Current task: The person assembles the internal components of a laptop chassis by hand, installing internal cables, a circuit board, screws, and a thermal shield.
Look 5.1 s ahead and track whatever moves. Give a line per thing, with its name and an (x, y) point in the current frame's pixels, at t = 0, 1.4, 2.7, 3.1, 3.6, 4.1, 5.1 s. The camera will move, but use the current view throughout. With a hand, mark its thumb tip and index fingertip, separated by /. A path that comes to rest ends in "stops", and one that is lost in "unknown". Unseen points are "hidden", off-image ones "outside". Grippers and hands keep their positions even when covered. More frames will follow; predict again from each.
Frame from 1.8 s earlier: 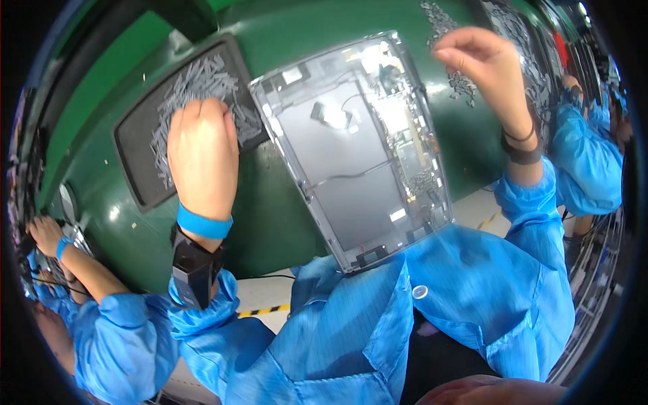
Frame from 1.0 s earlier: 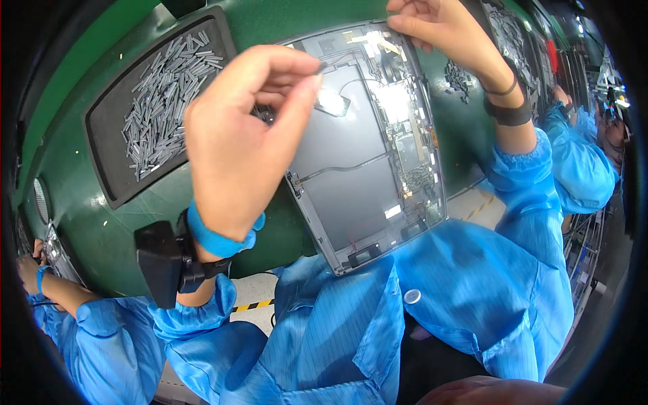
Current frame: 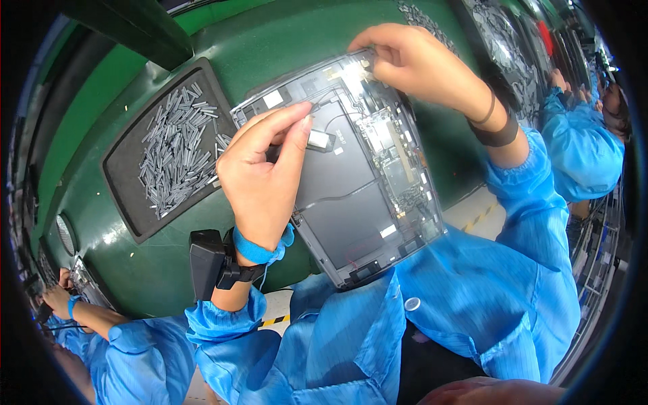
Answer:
grey laptop chassis: (349, 174) (358, 179) (364, 175) (369, 174) (362, 179) (362, 179) (364, 168)
small grey strip: (315, 105) (339, 62) hidden hidden hidden hidden hidden
flat grey shield plate: hidden hidden hidden hidden (408, 73) (382, 84) (372, 65)
left hand: (304, 123)/(297, 102) (330, 66)/(327, 61) (331, 67)/(329, 62) (336, 65)/(334, 57) (394, 61)/(377, 70) (367, 57)/(362, 70) (329, 63)/(338, 53)
right hand: (376, 65)/(358, 50) (356, 59)/(358, 54) (369, 58)/(369, 53) (412, 127)/(407, 96) (410, 112)/(410, 90) (408, 112)/(404, 94) (386, 110)/(385, 94)

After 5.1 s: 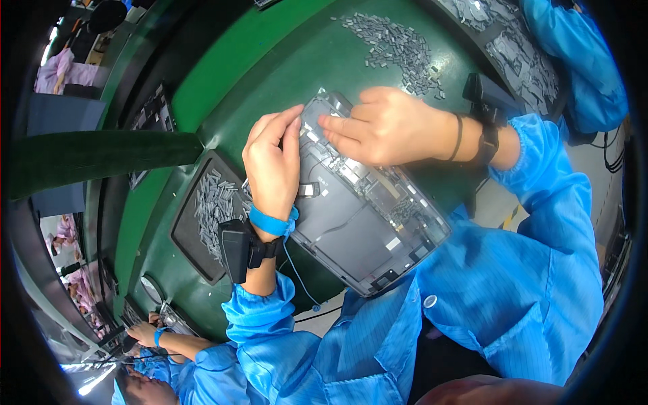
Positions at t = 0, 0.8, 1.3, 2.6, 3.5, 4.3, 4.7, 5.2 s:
grey laptop chassis: (350, 197) (350, 198) (346, 202) (213, 93) (143, 105) (127, 143) stops
grey laptop chassis: hidden hidden hidden outside outside (232, 9) (211, 23) (266, 81)
left hand: (294, 122)/(298, 109) (293, 127)/(299, 108) (274, 223)/(241, 197) (219, 109)/(238, 87) (255, 185)/(257, 164) (279, 130)/(280, 112) (272, 123)/(271, 106) (254, 110)/(251, 94)
right hand: (355, 140)/(347, 128) (356, 142)/(359, 132) (394, 142)/(371, 112) (404, 37)/(343, 34) (185, 51)/(190, 51) outside outside/(252, 3) (358, 123)/(351, 125)

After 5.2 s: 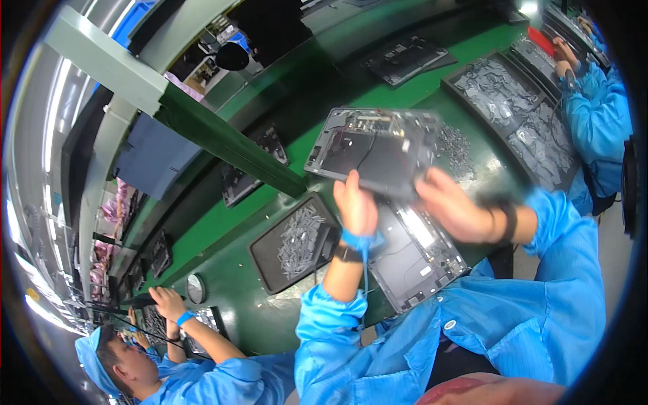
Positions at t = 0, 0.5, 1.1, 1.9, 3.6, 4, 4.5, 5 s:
grey laptop chassis: (373, 150) (397, 245) stops
small grey strip: hidden hidden hidden (320, 245) (381, 208) (386, 210) (376, 180) hidden
left hand: (353, 170)/(352, 160) (365, 257)/(359, 244) (342, 268)/(342, 264) (315, 250)/(314, 246) (373, 222)/(367, 210) (382, 220)/(372, 198) (372, 185)/(371, 179) (381, 183)/(379, 179)
right hand: (417, 183)/(413, 185) (413, 195)/(406, 187) (444, 235)/(433, 226) (449, 152)/(449, 149) (394, 204)/(392, 198) (395, 206)/(393, 201) (399, 156)/(394, 154) (402, 179)/(404, 176)

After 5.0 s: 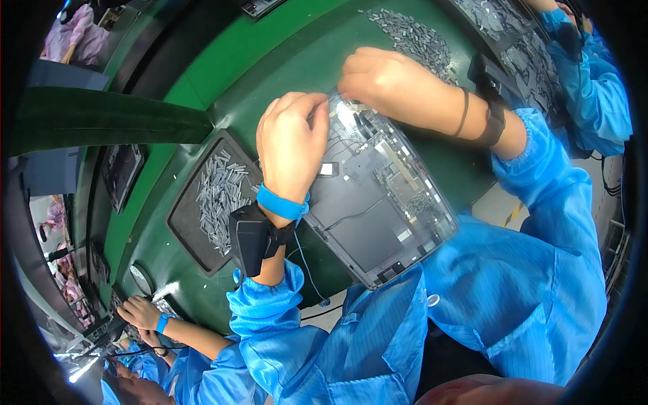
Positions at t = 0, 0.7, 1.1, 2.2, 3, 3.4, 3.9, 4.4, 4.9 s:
flat grey shield plate: hidden hidden hidden hidden (358, 130) (347, 102) (348, 101) (347, 102) (342, 102)
left hand: (321, 104)/(318, 99) (327, 106)/(325, 102) (325, 108)/(324, 102) (355, 183)/(346, 165) (349, 107)/(352, 106) (324, 104)/(324, 94) (326, 103)/(329, 92) stops
right hand: (356, 97)/(359, 92) (346, 91)/(349, 87) (352, 96)/(357, 91) (364, 91)/(379, 87) (396, 135)/(377, 128) (385, 119)/(371, 109) (382, 126)/(370, 113) (384, 125)/(366, 113) (373, 127)/(368, 115)

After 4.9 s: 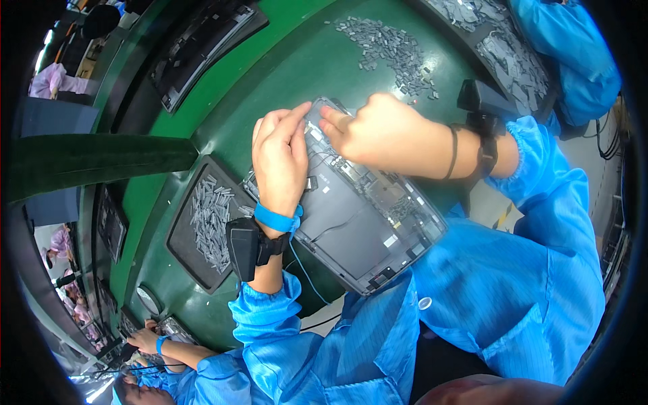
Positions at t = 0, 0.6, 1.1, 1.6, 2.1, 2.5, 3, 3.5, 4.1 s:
flat grey shield plate: (318, 118) (313, 118) (321, 133) (332, 135) (331, 136) (311, 118) (309, 118) (312, 117) (316, 117)
left hand: (301, 124)/(307, 107) (294, 125)/(301, 107) (296, 118)/(296, 106) (305, 114)/(301, 106) (304, 111)/(300, 105) (284, 122)/(287, 109) (290, 127)/(295, 110) (290, 127)/(297, 109) (325, 254)/(296, 228)
right hand: (351, 139)/(345, 128) (341, 137)/(333, 122) (350, 157)/(339, 146) (358, 159)/(348, 149) (359, 160)/(347, 152) (344, 139)/(324, 127) (345, 135)/(328, 128) (350, 134)/(342, 127) (388, 185)/(379, 146)

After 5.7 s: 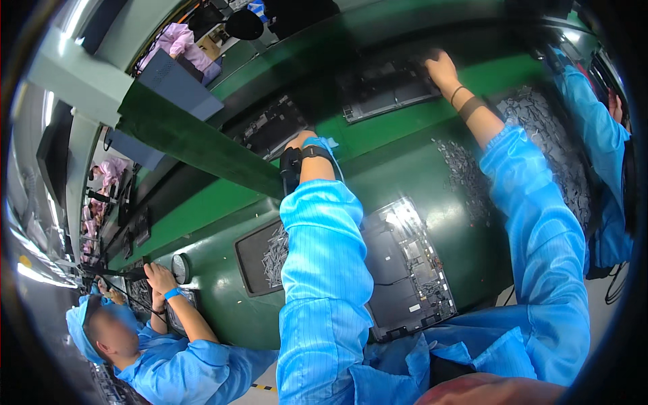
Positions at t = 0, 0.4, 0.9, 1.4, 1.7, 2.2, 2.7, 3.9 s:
grey laptop chassis: (390, 89) (366, 103) stops
grey laptop chassis: (271, 128) (246, 136) (240, 140) (280, 92) (353, 189) (377, 280) (386, 274) (387, 275)
left hand: (306, 130)/(311, 140) (303, 141)/(285, 148) (284, 130)/(264, 135) (285, 116)/(283, 120) (299, 208)/(313, 200) (341, 318)/(338, 300) (358, 319)/(347, 299) (369, 285)/(376, 267)
right hand: (428, 59)/(433, 50) (346, 97)/(337, 97) (361, 123)/(349, 125) (409, 42)/(397, 36) (420, 131)/(399, 143) (473, 231)/(473, 226) (470, 228)/(474, 225) (411, 208)/(410, 198)

